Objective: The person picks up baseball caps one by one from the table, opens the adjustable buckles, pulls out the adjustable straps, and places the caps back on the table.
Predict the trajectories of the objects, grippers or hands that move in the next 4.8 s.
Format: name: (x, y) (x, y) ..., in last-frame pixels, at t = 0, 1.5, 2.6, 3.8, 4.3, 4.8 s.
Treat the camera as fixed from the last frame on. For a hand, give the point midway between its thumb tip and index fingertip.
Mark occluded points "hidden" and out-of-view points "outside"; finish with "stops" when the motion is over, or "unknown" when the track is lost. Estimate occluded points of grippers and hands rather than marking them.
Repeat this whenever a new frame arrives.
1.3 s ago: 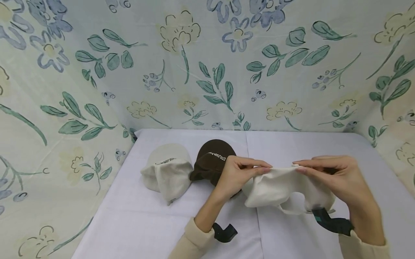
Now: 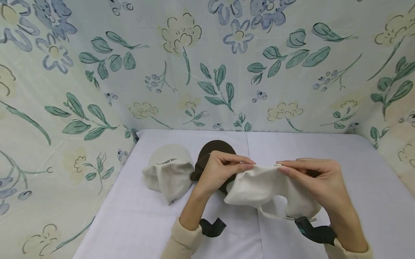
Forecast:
white baseball cap: (272, 188) (276, 182) (274, 181) (264, 178) (259, 174) (255, 172)
left hand: (256, 166) (255, 168) (251, 164) (243, 154) (238, 151) (237, 150)
right hand: (288, 170) (293, 157) (290, 157) (282, 157) (281, 171) (279, 196)

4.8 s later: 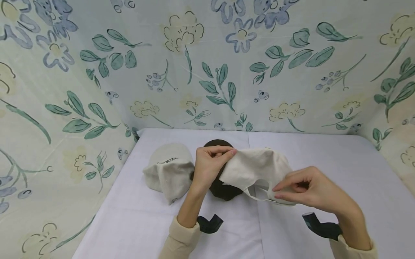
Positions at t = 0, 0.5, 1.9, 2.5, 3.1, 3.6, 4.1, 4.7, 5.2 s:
white baseball cap: (257, 173) (257, 171) (258, 164) (256, 161) (255, 161) (255, 159) (261, 164) (277, 170) (281, 171)
left hand: (239, 151) (239, 151) (236, 149) (233, 148) (234, 149) (233, 148) (237, 149) (246, 153) (258, 163)
right hand: (281, 198) (278, 196) (273, 188) (281, 167) (275, 166) (280, 161) (292, 157) (311, 153) (317, 153)

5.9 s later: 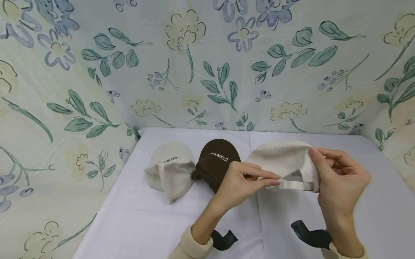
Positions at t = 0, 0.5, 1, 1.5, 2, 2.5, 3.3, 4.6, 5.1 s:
white baseball cap: (283, 165) (283, 163) (282, 163) (281, 164) (278, 163) (276, 161) (276, 160) (279, 164) (277, 164)
left hand: (282, 182) (287, 183) (291, 185) (292, 186) (289, 185) (287, 182) (281, 177) (266, 166) (265, 165)
right hand: (318, 150) (318, 149) (317, 150) (315, 150) (308, 150) (305, 150) (308, 149) (284, 179) (279, 179)

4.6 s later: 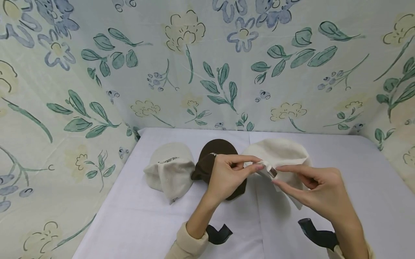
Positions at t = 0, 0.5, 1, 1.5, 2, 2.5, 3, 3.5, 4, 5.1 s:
white baseball cap: (279, 164) (277, 164) (277, 163) (274, 159) (273, 156) (271, 154) (272, 154) (269, 153) (267, 152) (266, 155)
left hand: (266, 166) (265, 165) (264, 165) (262, 161) (261, 161) (260, 159) (260, 159) (258, 158) (257, 165) (268, 173)
right hand: (284, 179) (279, 179) (278, 178) (276, 175) (278, 174) (278, 173) (277, 174) (282, 171) (284, 169) (276, 176)

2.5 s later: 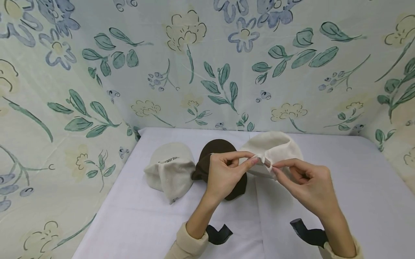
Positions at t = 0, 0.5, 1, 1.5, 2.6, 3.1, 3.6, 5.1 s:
white baseball cap: (272, 155) (273, 155) (270, 153) (268, 152) (267, 156) (270, 156) (266, 155) (264, 156)
left hand: (260, 160) (260, 160) (259, 159) (258, 165) (269, 173) (271, 176) (270, 176) (267, 175)

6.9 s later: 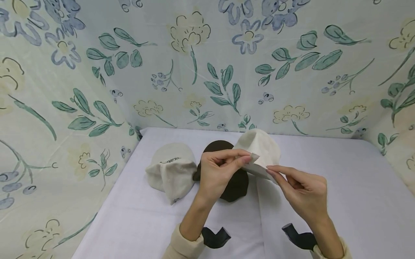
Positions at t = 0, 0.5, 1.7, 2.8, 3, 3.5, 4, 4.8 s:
left hand: (253, 159) (251, 158) (247, 155) (257, 174) (260, 178) (262, 182) (261, 180) (262, 174)

